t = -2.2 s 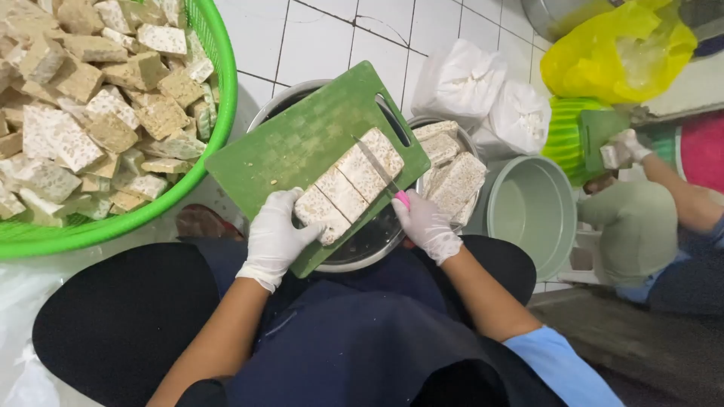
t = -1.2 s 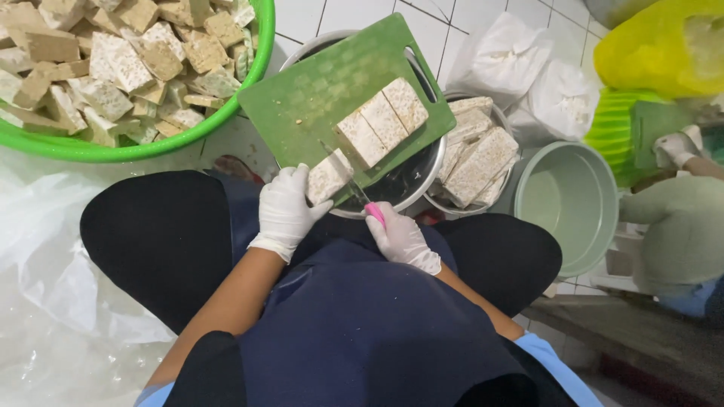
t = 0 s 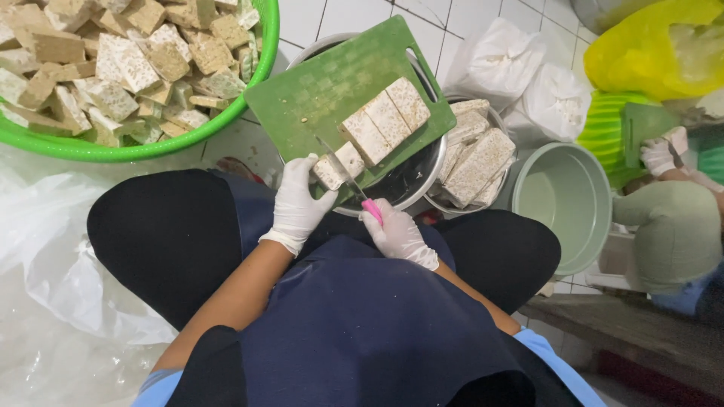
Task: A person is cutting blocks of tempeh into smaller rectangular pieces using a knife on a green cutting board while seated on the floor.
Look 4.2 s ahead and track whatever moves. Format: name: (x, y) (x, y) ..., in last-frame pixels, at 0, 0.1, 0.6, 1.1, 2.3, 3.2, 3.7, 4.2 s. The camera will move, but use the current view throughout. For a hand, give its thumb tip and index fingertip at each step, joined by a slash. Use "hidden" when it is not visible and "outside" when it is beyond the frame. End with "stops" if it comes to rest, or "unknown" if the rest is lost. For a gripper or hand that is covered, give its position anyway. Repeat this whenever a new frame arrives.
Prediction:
knife with pink handle: (354, 185) (351, 187) (349, 200) (364, 188) (355, 184) (395, 190) (431, 156) (369, 180)
tempeh piece: (339, 166) (339, 167) (339, 166) (350, 158) (336, 169) (178, 57) hidden hidden
tempeh piece: (366, 136) (366, 136) (366, 136) (366, 136) (366, 136) (366, 136) (379, 150) (349, 164)
left hand: (334, 192)/(317, 161) (335, 192)/(317, 160) (338, 193)/(313, 156) (233, 90)/(142, 76) (345, 193)/(321, 157) (212, 76)/(143, 77) (366, 167)/(380, 121) (347, 191)/(329, 156)
right hand: (364, 215)/(369, 213) (363, 217)/(369, 215) (351, 212)/(362, 214) (372, 216)/(379, 213) (364, 211)/(368, 210) (401, 213)/(408, 211) (426, 190)/(430, 190) (380, 208)/(384, 204)

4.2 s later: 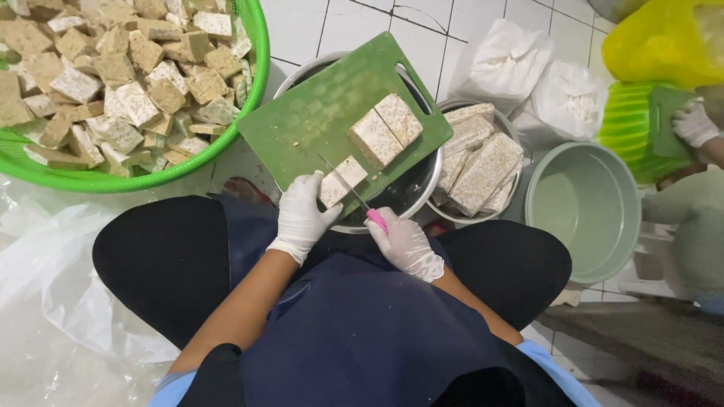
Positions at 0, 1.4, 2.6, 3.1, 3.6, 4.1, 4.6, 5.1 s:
knife with pink handle: (359, 197) (356, 205) (366, 194) (364, 202) (390, 191) (419, 165) (381, 173) (371, 175)
tempeh piece: (342, 181) (347, 171) (341, 173) (343, 173) (190, 76) hidden hidden hidden
tempeh piece: (376, 138) (376, 138) (376, 138) (376, 138) (376, 138) (377, 154) (359, 155) (357, 158)
left hand: (340, 208)/(321, 174) (348, 196)/(322, 162) (346, 193)/(328, 166) (356, 195)/(330, 152) (274, 102)/(214, 92) (358, 165)/(373, 126) (351, 185)/(334, 147) (352, 189)/(332, 149)
right hand: (370, 225)/(376, 220) (357, 220)/(369, 224) (371, 218)/(376, 218) (364, 212)/(375, 218) (395, 212)/(401, 216) (414, 199)/(419, 200) (387, 201)/(393, 200) (380, 197)/(389, 203)

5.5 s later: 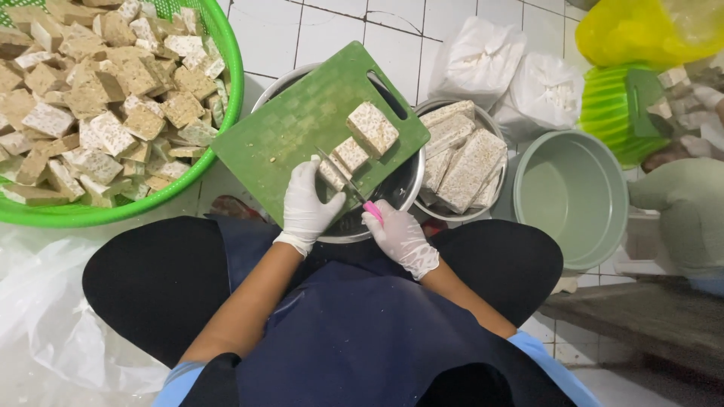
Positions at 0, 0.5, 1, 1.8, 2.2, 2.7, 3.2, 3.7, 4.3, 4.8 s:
knife with pink handle: (354, 190) (359, 201) (367, 181) (355, 182) (345, 188) (349, 198) (412, 161) (376, 184) (349, 190) (349, 193)
tempeh piece: (342, 163) (344, 162) (350, 152) (326, 171) (328, 172) (309, 156) hidden hidden hidden hidden
tempeh piece: (372, 128) (372, 128) (372, 128) (372, 128) (372, 128) (372, 128) (379, 131) (346, 171) stops
left hand: (340, 195)/(319, 161) (352, 192)/(323, 149) (192, 70)/(109, 78) (335, 189)/(314, 157) (336, 190)/(316, 159) (326, 160)/(298, 136) (358, 146)/(377, 91) (343, 195)/(325, 165) (337, 201)/(317, 166) (337, 198)/(318, 166)
right hand: (366, 215)/(376, 217) (355, 210)/(367, 214) (376, 211)/(384, 212) (366, 207)/(369, 204) (355, 213)/(364, 215) (359, 218)/(367, 220) (409, 192)/(410, 194) (384, 209)/(384, 202) (359, 214)/(371, 214) (362, 217)/(367, 216)

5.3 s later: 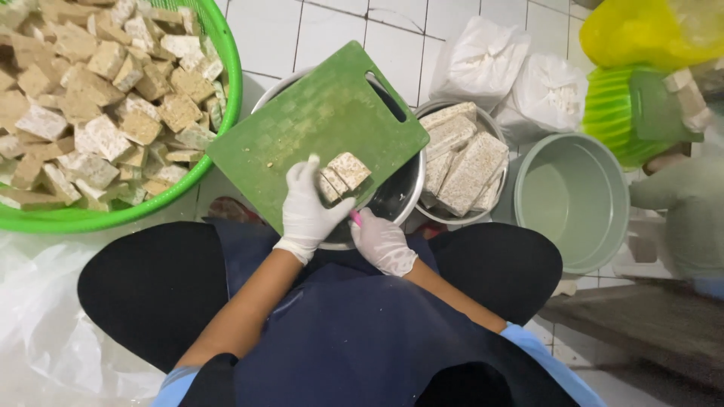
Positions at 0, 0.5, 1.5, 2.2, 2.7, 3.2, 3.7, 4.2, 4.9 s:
knife with pink handle: (350, 210) (378, 196) (356, 191) (361, 205) (620, 184) (631, 190) (613, 179) (449, 146) (343, 172)
tempeh piece: (343, 176) (351, 168) (337, 175) (317, 158) hidden hidden hidden hidden hidden
long tempeh block: (472, 173) (472, 173) (472, 173) (472, 173) (472, 173) (485, 172) (412, 130) (312, 156) (325, 157)
left hand: (348, 202)/(319, 159) (269, 123)/(195, 101) (346, 195)/(326, 163) (340, 168)/(315, 140) (433, 92)/(425, 80) (495, 177)/(475, 161) (415, 137)/(401, 128) (375, 222)/(371, 211) (304, 221)/(268, 162)
right hand: (352, 221)/(361, 222) (382, 219)/(389, 217) (368, 219)/(373, 217) (375, 231)/(381, 230) (583, 207)/(572, 207) (598, 206)/(590, 202) (574, 197)/(562, 193) (433, 180)/(435, 174) (357, 203)/(366, 198)

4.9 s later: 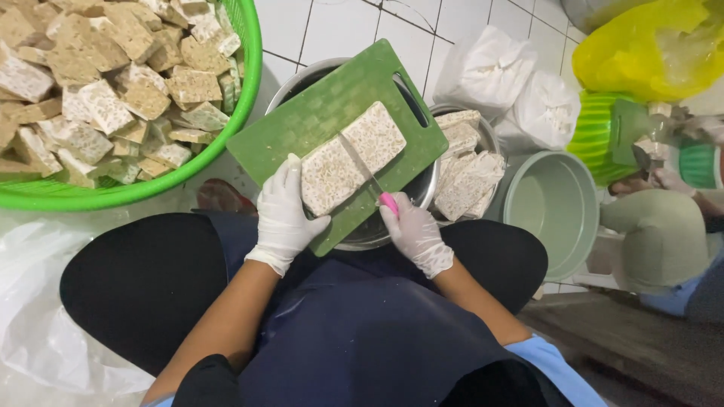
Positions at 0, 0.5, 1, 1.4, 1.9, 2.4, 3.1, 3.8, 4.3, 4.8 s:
knife with pink handle: (369, 175) (361, 169) (354, 189) (342, 190) (397, 148) (383, 149) (352, 219) (338, 225) (332, 221) (335, 236)
long tempeh block: (352, 158) (350, 156) (353, 157) (352, 154) (350, 157) (350, 150) (360, 134) stops
left hand: (325, 222)/(297, 158) (324, 220)/(297, 159) (325, 220)/(297, 162) (326, 218)/(298, 158) (324, 219)/(297, 160) (327, 216)/(296, 154) (322, 241)/(292, 199) (315, 240)/(293, 203) (317, 226)/(295, 202) (334, 229)/(300, 184)
right hand: (382, 208)/(388, 203) (371, 197)/(385, 199) (366, 214)/(377, 216) (349, 215)/(363, 216) (404, 175)/(410, 175) (387, 172)/(398, 174) (366, 249)/(370, 238) (352, 246)/(362, 245) (352, 252)/(359, 247) (337, 252)/(349, 250)

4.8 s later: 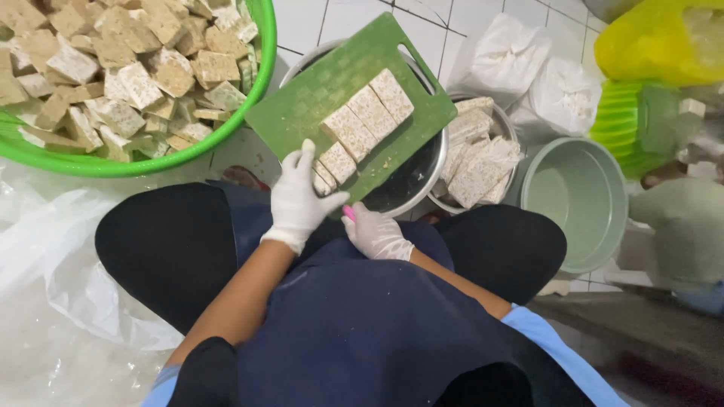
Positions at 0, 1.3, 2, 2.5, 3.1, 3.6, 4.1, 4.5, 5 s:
knife with pink handle: (344, 207) (354, 192) (357, 202) (404, 158) (375, 178) (361, 185) (362, 187) (361, 198) (394, 190)
tempeh piece: (331, 168) (330, 177) (337, 175) (118, 35) hidden hidden hidden hidden hidden
tempeh piece: hidden hidden hidden hidden (351, 168) (348, 169) (354, 162) (354, 163) (364, 154)
left hand: (342, 197)/(310, 154) (338, 199)/(316, 165) (351, 184)/(328, 148) (332, 149)/(313, 100) (346, 200)/(328, 165) (342, 197)/(325, 164) (346, 193)/(332, 159) (357, 191)/(326, 144) (287, 119)/(212, 98)
right hand: (346, 221)/(358, 221) (366, 218)/(370, 215) (361, 215)/(371, 217) (406, 195)/(410, 195) (388, 208)/(391, 205) (370, 206)/(381, 209) (376, 215)/(383, 212) (367, 213)/(377, 215) (400, 212)/(408, 212)

